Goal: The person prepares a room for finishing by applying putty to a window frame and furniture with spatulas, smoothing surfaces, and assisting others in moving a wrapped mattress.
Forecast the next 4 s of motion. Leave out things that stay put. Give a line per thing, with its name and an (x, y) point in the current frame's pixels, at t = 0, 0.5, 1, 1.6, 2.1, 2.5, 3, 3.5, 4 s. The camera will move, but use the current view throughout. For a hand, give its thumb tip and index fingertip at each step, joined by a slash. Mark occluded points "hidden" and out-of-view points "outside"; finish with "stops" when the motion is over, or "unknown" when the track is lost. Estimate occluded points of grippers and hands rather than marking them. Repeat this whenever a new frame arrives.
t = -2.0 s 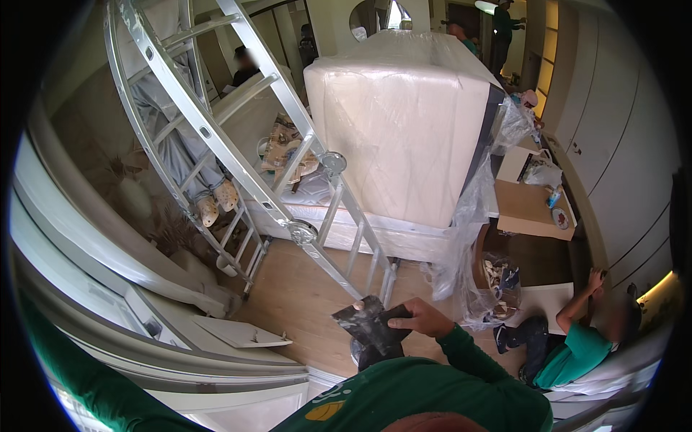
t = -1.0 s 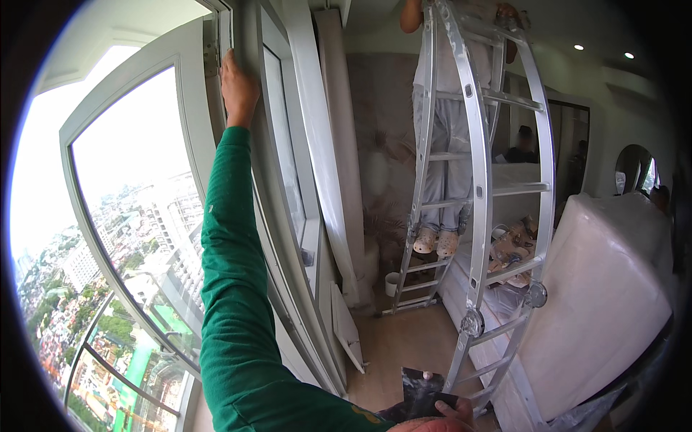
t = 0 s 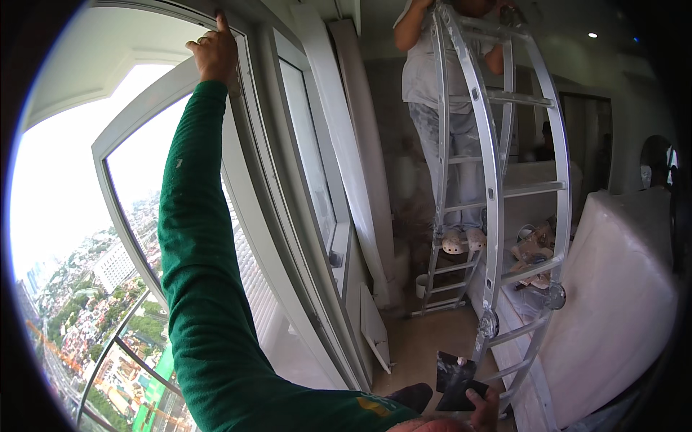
dark metal putty spatula: (454, 369) (449, 365) (450, 366) (449, 362) (442, 362) (442, 365) (436, 374) (437, 328) (393, 293)
dark metal putty spatula: (463, 395) (459, 390) (461, 391) (460, 388) (454, 387) (453, 390) (448, 396) (446, 357) (401, 316)
left hand: (223, 38)/(221, 13) (217, 40)/(221, 12) (219, 41)/(224, 16) (194, 30)/outside (198, 37)/(209, 6) (218, 42)/(224, 14) (258, 112)/(245, 93) (291, 140)/(281, 128) (373, 292)/(392, 304)
right hand: (469, 391)/(465, 386) (466, 385)/(462, 380) (466, 386)/(462, 380) (467, 383)/(463, 378) (461, 381)/(456, 377) (460, 386)/(456, 380) (454, 392)/(449, 391) (451, 355)/(447, 353) (406, 311)/(402, 311)

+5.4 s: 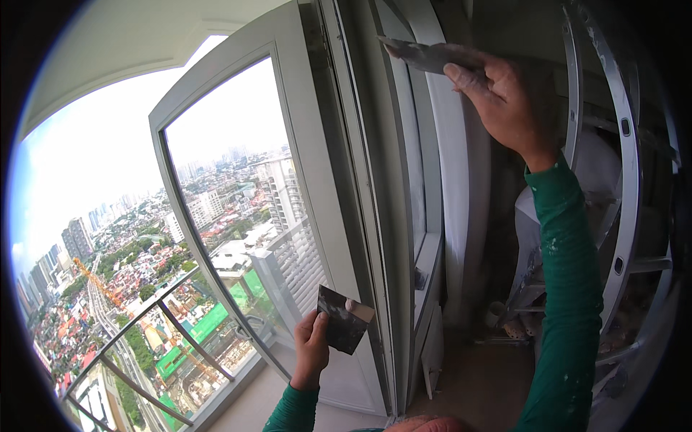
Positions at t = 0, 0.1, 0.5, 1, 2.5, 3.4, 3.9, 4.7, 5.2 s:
dark metal putty spatula: (343, 320) (333, 321) (279, 339) (257, 343) (249, 321) (396, 353) (463, 411) (379, 376) (268, 281)
dark metal putty spatula: (430, 55) outside hidden hidden (342, 2) (438, 357) (483, 387) (449, 362) (398, 292)
left hand: (323, 312)/(335, 311) (315, 315)/(327, 314) (262, 335)/(273, 334) (243, 339)/(252, 337) (232, 326)/(242, 317) (381, 349)/(394, 344) (435, 414)/(460, 418) (352, 383)/(368, 365) (236, 280)/(259, 250)
right hand: (451, 68)/(435, 56) outside outside outside (351, 18)/(347, 7) (457, 366)/(440, 350) (500, 371)/(476, 369) (485, 375)/(453, 382) (442, 315)/(376, 323)

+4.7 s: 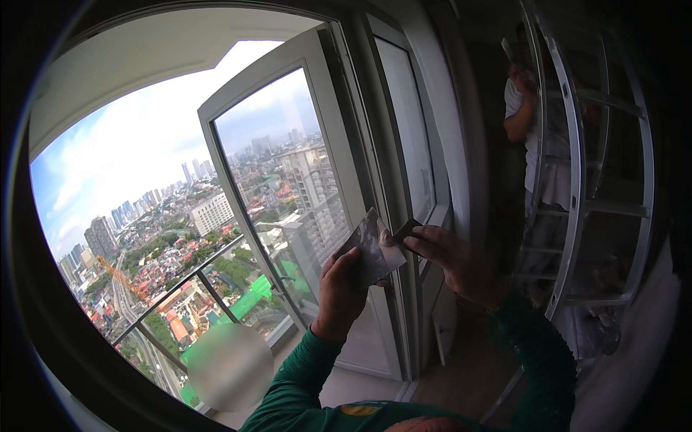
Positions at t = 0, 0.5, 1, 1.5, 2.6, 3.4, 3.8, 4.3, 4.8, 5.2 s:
dark metal putty spatula: (370, 251) (309, 187) (243, 184) (214, 229) (207, 243) (197, 255) (194, 257) (200, 251) (188, 267) (187, 269)
dark metal putty spatula: (409, 234) (366, 172) (325, 131) hidden hidden hidden hidden hidden hidden hidden
left hand: (353, 253)/(363, 245) (294, 184)/(305, 174) (232, 190)/(239, 178) (201, 232)/(203, 221) (193, 247)/(194, 239) (184, 259)/(184, 251) (182, 261)/(181, 253) (186, 256)/(185, 248) (176, 272)/(175, 263) (174, 274)/(173, 267)
right hand: (441, 257)/(408, 240) (387, 185)/(357, 183) (350, 127)/(330, 125) outside outside outside outside (299, 4)/outside outside outside

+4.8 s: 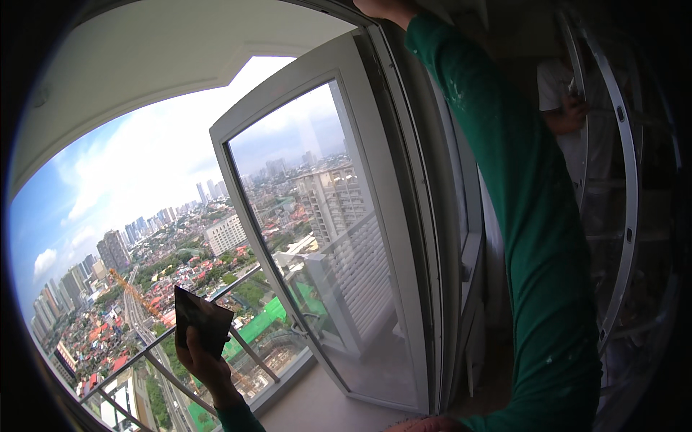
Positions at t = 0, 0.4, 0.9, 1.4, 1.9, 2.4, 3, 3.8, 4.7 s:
dark metal putty spatula: (202, 323) (201, 324) (205, 323) (210, 318) (204, 328) (223, 314) (211, 330) (228, 306) (451, 308)
dark metal putty spatula: hidden hidden hidden hidden hidden hidden hidden (349, 24) (472, 304)
left hand: (188, 329)/(186, 316) (186, 330)/(183, 319) (189, 329)/(185, 318) (194, 326)/(190, 315) (191, 335)/(187, 324) (205, 324)/(202, 310) (199, 337)/(195, 324) (211, 320)/(209, 305) (425, 320)/(446, 309)
right hand: outside outside outside outside outside (358, 1)/outside outside (365, 32)/(350, 21) (480, 285)/(459, 287)

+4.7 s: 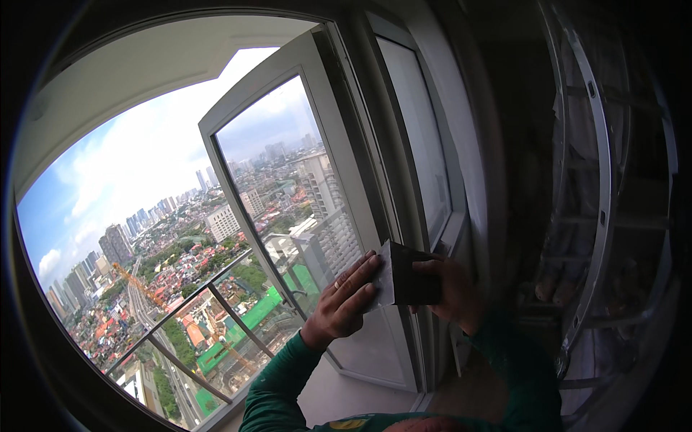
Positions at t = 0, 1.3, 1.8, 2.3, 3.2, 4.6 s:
dark metal putty spatula: (382, 276) (396, 285) hidden hidden (407, 65) (417, 68)
dark metal putty spatula: (414, 275) (457, 274) (537, 283) (584, 286) (539, 203) (281, 26)
left hand: (362, 286)/(369, 275) (384, 282)/(394, 273) unknown
right hand: (421, 258)/(403, 258) (494, 283)/(448, 275) unknown

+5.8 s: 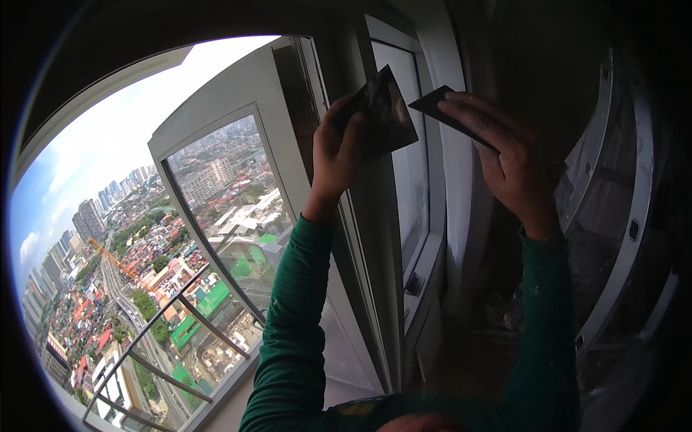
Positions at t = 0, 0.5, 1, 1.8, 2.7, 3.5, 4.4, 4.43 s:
dark metal putty spatula: (377, 116) (379, 120) (372, 116) (390, 118) stops
dark metal putty spatula: (449, 111) (441, 130) (403, 36) outside (257, 3) (254, 5) (250, 9) (250, 10)
left hand: (361, 115)/(361, 97) (364, 117)/(360, 99) (357, 122)/(349, 101) (375, 126)/(371, 104) (377, 128)/(373, 107) stops
right hand: (476, 134)/(451, 105) (454, 157)/(434, 138) (441, 58)/(419, 40) (285, 4)/outside (265, 7)/outside (256, 8)/outside (248, 13)/outside (248, 14)/outside

